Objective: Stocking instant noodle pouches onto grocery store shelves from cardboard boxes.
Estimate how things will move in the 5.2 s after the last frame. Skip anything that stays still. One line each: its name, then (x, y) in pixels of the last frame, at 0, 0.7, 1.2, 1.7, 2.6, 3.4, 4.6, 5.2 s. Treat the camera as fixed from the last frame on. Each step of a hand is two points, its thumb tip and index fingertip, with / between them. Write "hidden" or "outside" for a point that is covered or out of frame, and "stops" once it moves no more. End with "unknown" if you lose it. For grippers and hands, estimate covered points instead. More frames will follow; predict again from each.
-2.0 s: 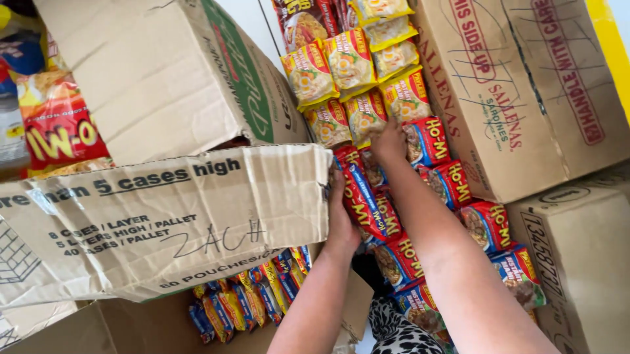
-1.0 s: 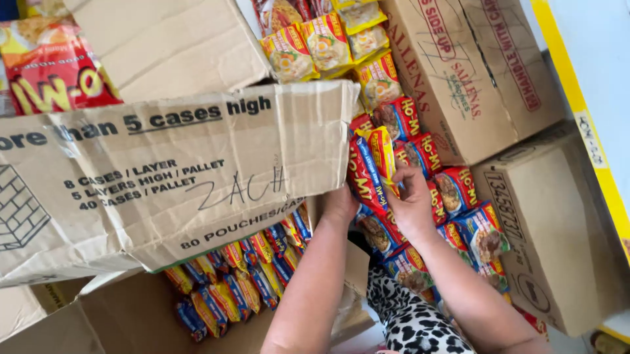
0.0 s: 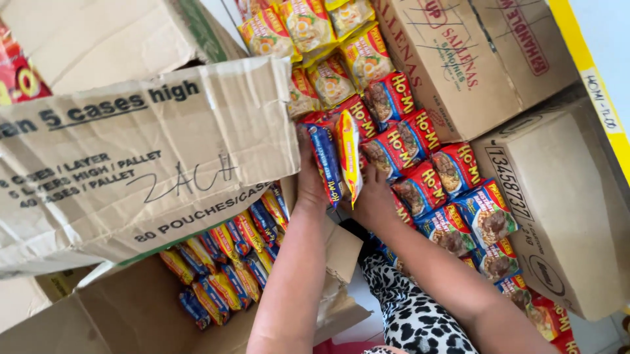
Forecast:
red and blue Ho-Mi noodle pouch: (324, 164) (341, 179) (340, 185) (357, 186) outside outside (92, 302) (108, 303)
yellow Payless noodle pouch: (348, 157) (360, 173) (359, 176) (373, 186) outside outside (102, 300) (113, 306)
red and blue Ho-Mi noodle pouch: (396, 210) (384, 164) (383, 176) (389, 185) outside (154, 321) (149, 274) (165, 274)
left hand: (300, 132)/(330, 122) (314, 137)/(340, 127) (321, 139)/(335, 131) (354, 144)/(326, 136) outside (138, 284)/(141, 278) (189, 260)/(151, 252) (200, 260)/(165, 256)
right hand: (342, 205)/(357, 172) (382, 184)/(388, 155) (390, 183)/(387, 153) (391, 190)/(393, 166) outside (188, 294)/(202, 259) (179, 280)/(174, 241) (192, 275)/(172, 247)

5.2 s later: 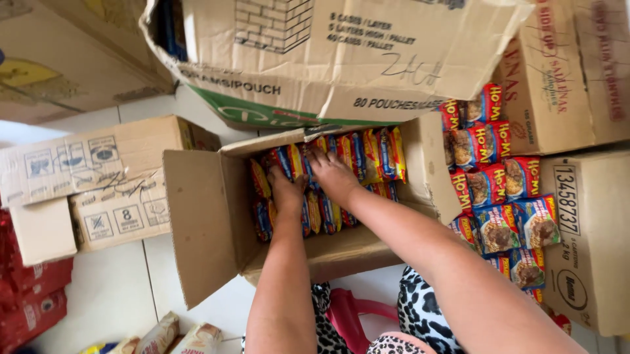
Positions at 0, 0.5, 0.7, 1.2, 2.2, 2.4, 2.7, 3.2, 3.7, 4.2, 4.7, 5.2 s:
red and blue Ho-Mi noodle pouch: (281, 163) (304, 174) (304, 174) hidden hidden hidden hidden hidden hidden hidden hidden hidden
yellow Payless noodle pouch: (295, 161) (341, 171) (341, 171) hidden hidden hidden hidden hidden hidden hidden hidden hidden
red and blue Ho-Mi noodle pouch: (310, 163) (348, 161) (348, 161) hidden hidden hidden hidden hidden hidden hidden hidden hidden
left hand: (305, 177)/(279, 166) (312, 184)/(271, 157) (349, 174)/(330, 154) (555, 342)/(551, 332) outside (574, 345)/(564, 346) (558, 308)/(547, 310) (546, 314)/(536, 312) (552, 337)/(542, 330) (526, 328)/(518, 319) (533, 320)/(518, 301) (556, 316)/(535, 294)
right hand: (313, 178)/(309, 151) (340, 186)/(327, 164) (388, 199)/(381, 172) (491, 308)/(491, 293) outside (476, 333)/(471, 327) (432, 342)/(427, 340) outside outside (482, 348)/outside (529, 344)/(526, 332) (567, 352)/(563, 333)

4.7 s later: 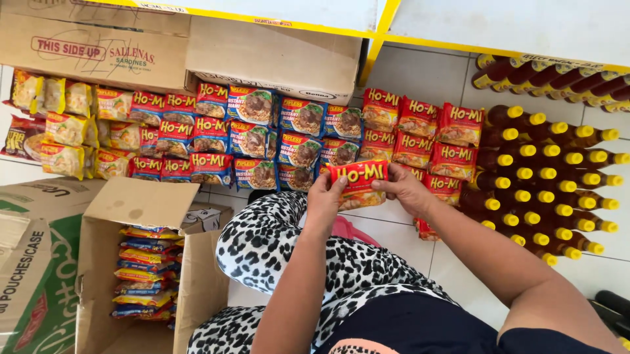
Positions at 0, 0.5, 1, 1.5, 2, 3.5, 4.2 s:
red Ho-Mi noodle pouch: (358, 184) (362, 161) (350, 169) (370, 172) (412, 189) (371, 173) (336, 174)
red Ho-Mi noodle pouch: (426, 228) (433, 219) (438, 212) (432, 219) (411, 212) (382, 146) (382, 146)
red Ho-Mi noodle pouch: hidden hidden hidden hidden (439, 212) (409, 212) (417, 152)
left hand: (344, 177)/(337, 170) (332, 165)/(321, 163) (318, 163)/(319, 154) (327, 165)/(328, 157) (358, 180)/(359, 174) (322, 169)/(326, 159) (290, 165)/(306, 154)
right hand: (374, 184)/(373, 172) (375, 168)/(370, 151) (418, 212)/(421, 225) (433, 219)/(459, 220) (420, 215)/(450, 215) (413, 216)/(425, 217) (415, 180)/(414, 186)

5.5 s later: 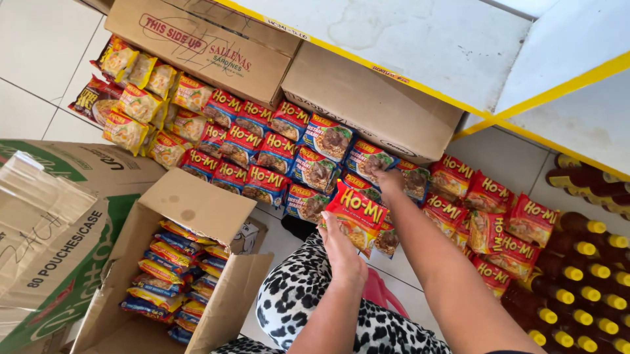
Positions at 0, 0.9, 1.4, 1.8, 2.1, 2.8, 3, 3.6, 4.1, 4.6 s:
red Ho-Mi noodle pouch: (354, 216) (373, 225) (371, 237) (382, 232) (352, 241) (119, 328) (105, 341) (123, 324) (131, 316) (138, 314)
blue Payless instant mami pouch: (370, 161) (402, 205) (396, 227) (398, 222) (371, 228) (124, 311) (116, 325) (137, 307) (146, 300) (148, 299)
left hand: (322, 215)/(327, 210) (329, 207)/(344, 199) (334, 205)/(342, 196) (339, 203)/(350, 198) (320, 226)/(319, 208) (117, 322)/(139, 319) (113, 335)/(120, 339) (143, 320)/(126, 322) (158, 311)/(147, 307) (151, 310)/(135, 316)
right hand: (373, 167)/(381, 173) (406, 228)/(409, 197) (412, 281)/(408, 221) (382, 264)/(409, 218) (361, 265)/(383, 219) outside/(116, 316) outside/(118, 323) (146, 329)/(138, 309) (154, 334)/(135, 325) (155, 321)/(149, 312)

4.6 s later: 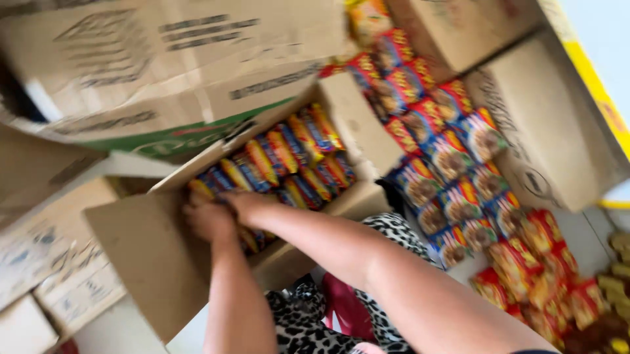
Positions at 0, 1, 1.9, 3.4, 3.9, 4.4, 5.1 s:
red Ho-Mi noodle pouch: hidden (621, 275) (560, 280) outside outside (603, 233) outside
blue Payless instant mami pouch: hidden (477, 209) (477, 209) (448, 209) (472, 214) (522, 211) (511, 213)
left hand: (219, 195)/(196, 193) (553, 257)/(547, 257) (522, 245)/(516, 243) (496, 190)/(478, 183) (489, 186)/(471, 174) (477, 187)/(465, 177) (496, 183)/(500, 175)
right hand: (230, 209)/(221, 196) (463, 261)/(463, 257) (505, 279)/(502, 277) (450, 213)/(459, 220) (479, 220)/(484, 214) (537, 231)/(537, 215) (531, 260)/(554, 239)

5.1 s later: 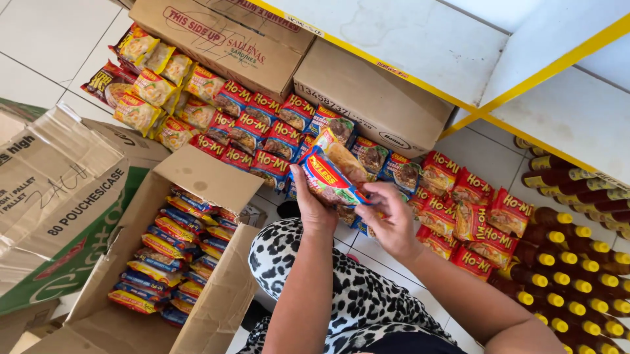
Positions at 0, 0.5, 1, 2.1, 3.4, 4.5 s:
red Ho-Mi noodle pouch: (343, 162) (365, 169) (396, 178) (367, 148) (382, 138) (206, 202)
blue Payless instant mami pouch: (330, 181) (345, 185) (374, 194) (376, 171) (391, 161) (207, 218)
red Ho-Mi noodle pouch: (472, 263) (472, 263) (472, 263) (463, 251) (364, 178) (181, 240)
left hand: (291, 168)/(314, 154) (317, 161)/(340, 157) (355, 162)/(372, 164) (348, 153)/(348, 155) (337, 175)/(347, 159) (198, 237)/(199, 230)
right hand: (358, 212)/(368, 185) (402, 205)/(402, 196) (478, 228)/(494, 235) (462, 224)/(471, 221) (410, 151)/(384, 158) (209, 221)/(213, 196)

